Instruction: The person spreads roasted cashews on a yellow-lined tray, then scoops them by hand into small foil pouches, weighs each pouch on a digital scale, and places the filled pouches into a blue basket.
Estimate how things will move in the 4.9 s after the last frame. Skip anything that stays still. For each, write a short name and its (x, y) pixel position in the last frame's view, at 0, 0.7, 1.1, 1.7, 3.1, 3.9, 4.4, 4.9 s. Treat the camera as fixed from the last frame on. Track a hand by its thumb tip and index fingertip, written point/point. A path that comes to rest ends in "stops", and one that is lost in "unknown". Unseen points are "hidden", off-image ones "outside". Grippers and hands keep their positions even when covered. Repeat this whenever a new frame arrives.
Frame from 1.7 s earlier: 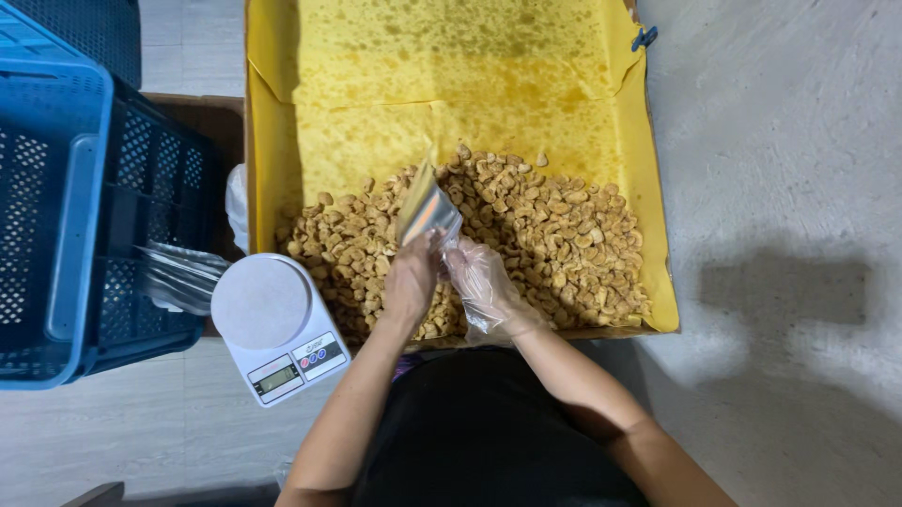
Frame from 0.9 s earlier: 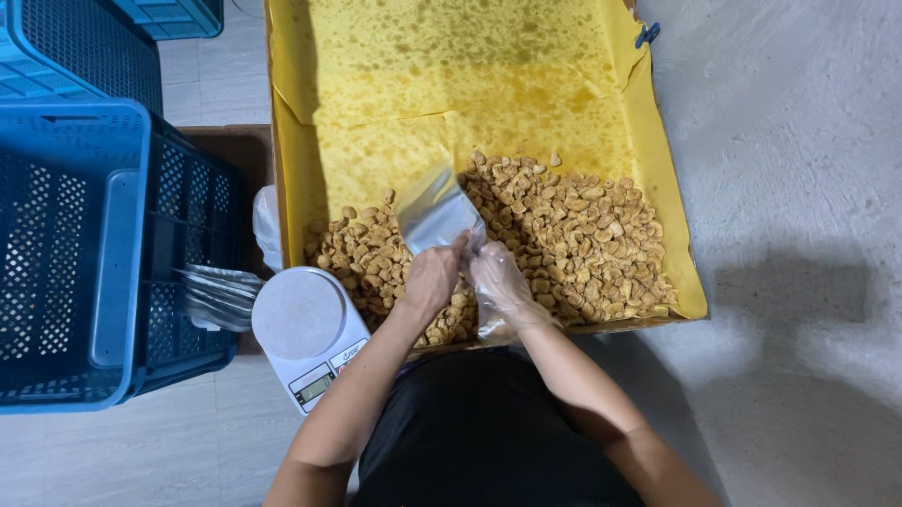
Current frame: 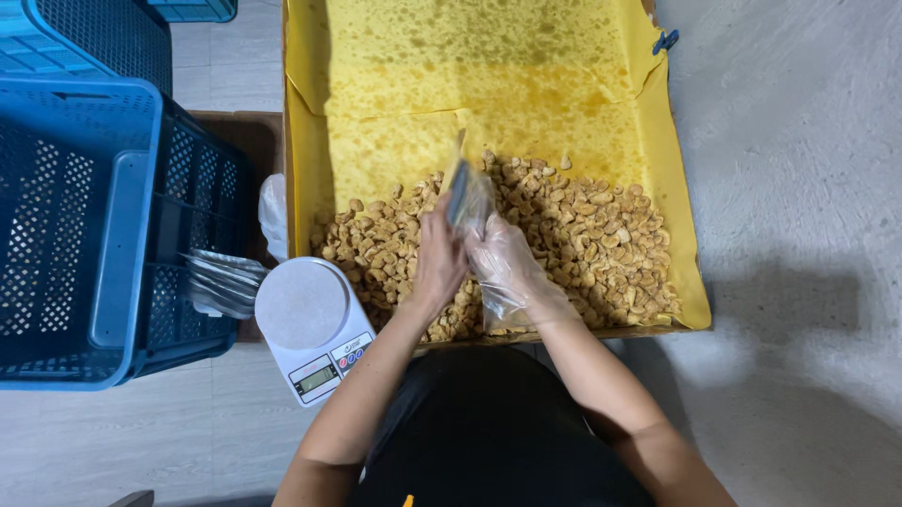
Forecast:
clear-front foil pouch: (467, 197) (475, 224) (469, 228) (484, 237) (505, 203) (506, 212) (559, 212) (557, 207)
handful of cashews: hidden hidden hidden hidden hidden hidden (602, 183) (582, 187)
left hand: (461, 237)/(450, 193) (402, 217)/(392, 193) (408, 209)/(401, 199) (400, 209)/(409, 223) (470, 221)/(500, 193) (471, 228)/(508, 183) (556, 233)/(539, 190) (557, 229)/(543, 185)
right hand: (471, 229)/(464, 231) (579, 229)/(550, 218) (528, 252)/(514, 242) (550, 250)/(546, 244) (558, 239)/(594, 202) (551, 256)/(543, 214) (628, 170)/(635, 145) (593, 172)/(591, 154)

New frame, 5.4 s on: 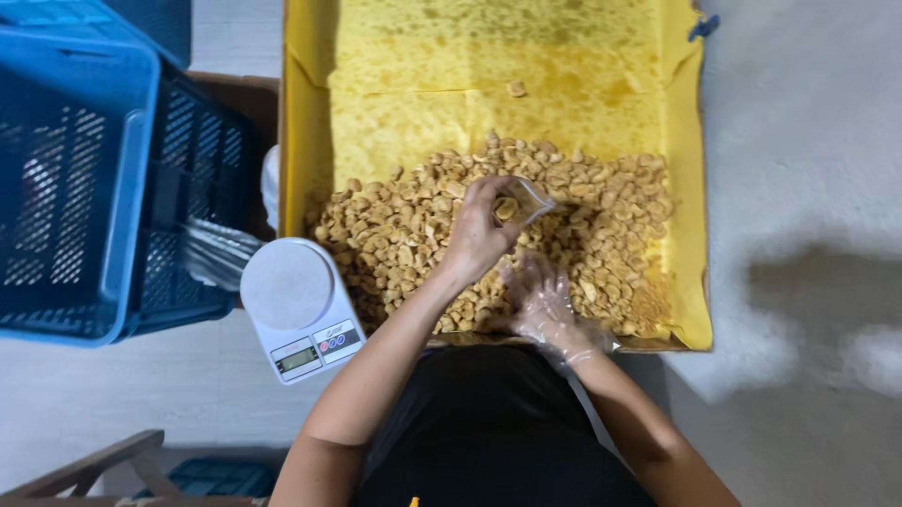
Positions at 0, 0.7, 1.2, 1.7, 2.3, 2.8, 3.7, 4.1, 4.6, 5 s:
clear-front foil pouch: (519, 206) (494, 207) (519, 215) (537, 218) (506, 231) (436, 214) (441, 212) (521, 208) (543, 209) (536, 207)
handful of cashews: hidden hidden (593, 204) (560, 212) hidden hidden hidden hidden hidden hidden
handful of cashews: hidden hidden hidden hidden hidden hidden hidden (582, 180) (557, 203) hidden
left hand: (518, 226)/(509, 183) (487, 234)/(486, 182) (514, 247)/(514, 186) (536, 248)/(525, 188) (495, 236)/(505, 201) (419, 238)/(423, 189) (432, 240)/(434, 179) (506, 238)/(509, 178) (536, 235)/(538, 179) (519, 229)/(531, 188)
right hand: (495, 322)/(507, 260) (524, 288)/(506, 249) (620, 194)/(606, 163) (617, 188)/(588, 185) (624, 154)/(622, 128) (474, 210)/(502, 160) (496, 226)/(487, 216) (599, 176)/(590, 150) (609, 195)/(583, 167) (653, 184)/(609, 184)

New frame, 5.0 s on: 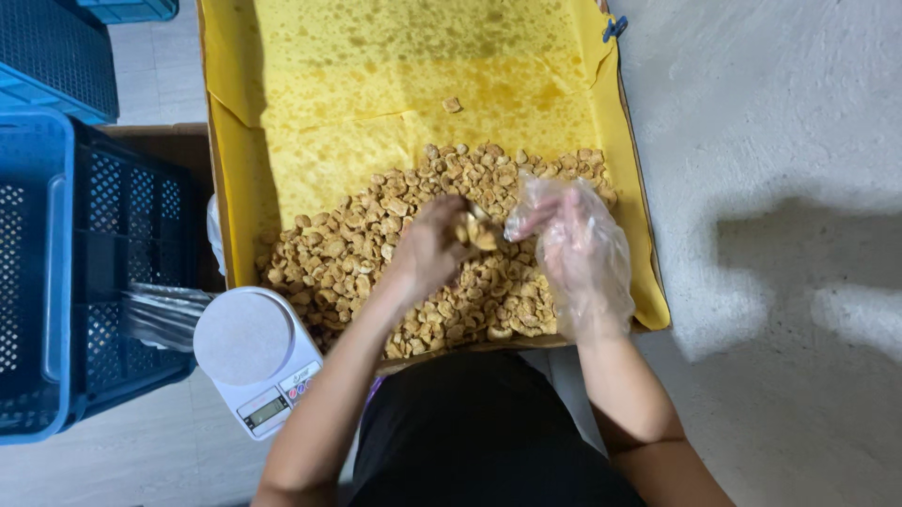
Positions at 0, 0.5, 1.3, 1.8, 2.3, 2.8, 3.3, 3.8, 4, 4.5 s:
clear-front foil pouch: (479, 230) (454, 225) (454, 235) (459, 232) (406, 228) (307, 266) (150, 393) (117, 422) (83, 449) (83, 449)
left hand: (465, 253)/(472, 212) (441, 243)/(447, 206) (433, 256)/(444, 209) (460, 252)/(456, 209) (381, 261)/(398, 210) (288, 296)/(289, 241) (139, 429)/(111, 379) (117, 434)/(83, 392) (42, 466)/(3, 443) (93, 409)/(123, 377)
right hand: (576, 201)/(539, 203) (494, 268)/(499, 237) (498, 288)/(486, 278) (488, 243)/(473, 220) (515, 228)/(492, 215) (458, 286)/(448, 279) (442, 335)/(423, 324) (448, 272)/(449, 248) (455, 264)/(453, 244) (449, 265)/(445, 246)

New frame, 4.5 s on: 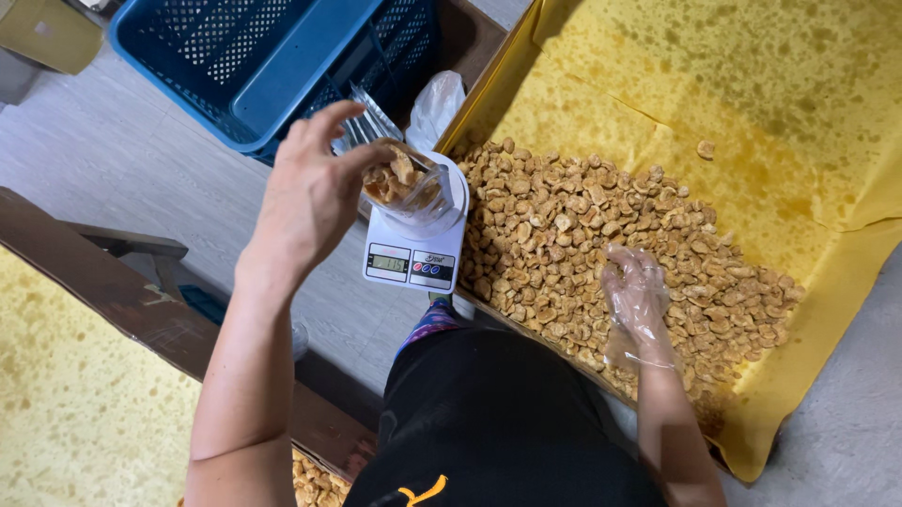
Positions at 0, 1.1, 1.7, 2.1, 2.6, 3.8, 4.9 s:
clear-front foil pouch: (403, 183) (403, 183) (403, 183) (403, 183) (401, 184) (613, 63) (763, 83)
left hand: (359, 160)/(392, 154) (389, 169)/(407, 152) (387, 182)/(399, 171) (378, 155)/(372, 142) (383, 177)/(382, 165) outside (707, 115)/outside
right hand: (603, 272)/(609, 254) (595, 271)/(597, 252) (597, 268)/(597, 251) (597, 269)/(599, 256) (594, 266)/(598, 254) (610, 172)/(595, 157) (683, 196)/(660, 156)

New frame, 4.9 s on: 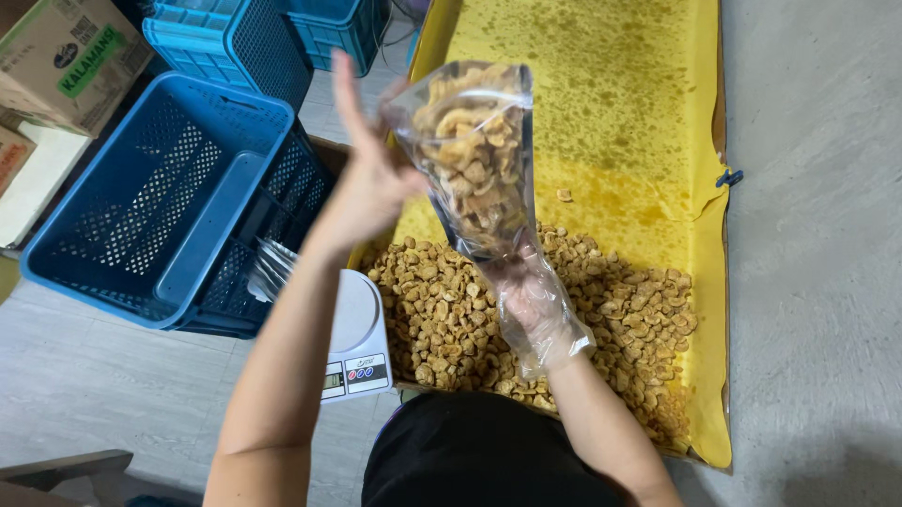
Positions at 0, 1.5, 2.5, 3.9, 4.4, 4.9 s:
clear-front foil pouch: (472, 158) (465, 214) (440, 274) (450, 277) (458, 268) (473, 317)
left hand: (435, 187)/(335, 42) (435, 218)/(461, 180) (431, 279)/(450, 243) (435, 260)/(429, 268) (455, 284)/(447, 269) (458, 273)/(446, 278)
right hand: (523, 236)/(502, 214) (514, 268)/(508, 259) (480, 271)/(475, 253) (470, 264)/(463, 255) (481, 261)/(472, 249) (495, 274)/(483, 259)

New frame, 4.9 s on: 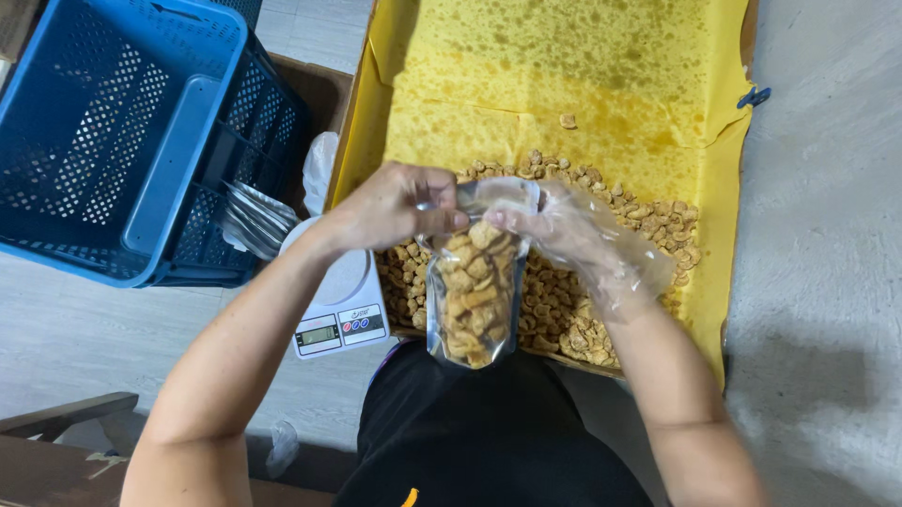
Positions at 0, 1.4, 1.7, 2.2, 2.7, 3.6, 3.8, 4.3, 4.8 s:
clear-front foil pouch: (476, 275) (460, 301) (461, 301) (390, 322) outside (246, 88) stops
left hand: (458, 224)/(444, 229) (454, 240)/(447, 239) (407, 246)/(392, 249) (357, 269)/(372, 271) (26, 87)/outside (241, 90)/(258, 95) (244, 163)/(258, 174) (226, 200)/(243, 220) (227, 221)/(231, 234)
right hand: (500, 226)/(484, 205) (483, 231)/(474, 226) (482, 238)/(484, 241) (388, 250)/(385, 249) (241, 110)/(246, 99) (318, 143)/(326, 145) (306, 133)/(310, 134) (285, 136)/(291, 138) (297, 156)/(298, 157)

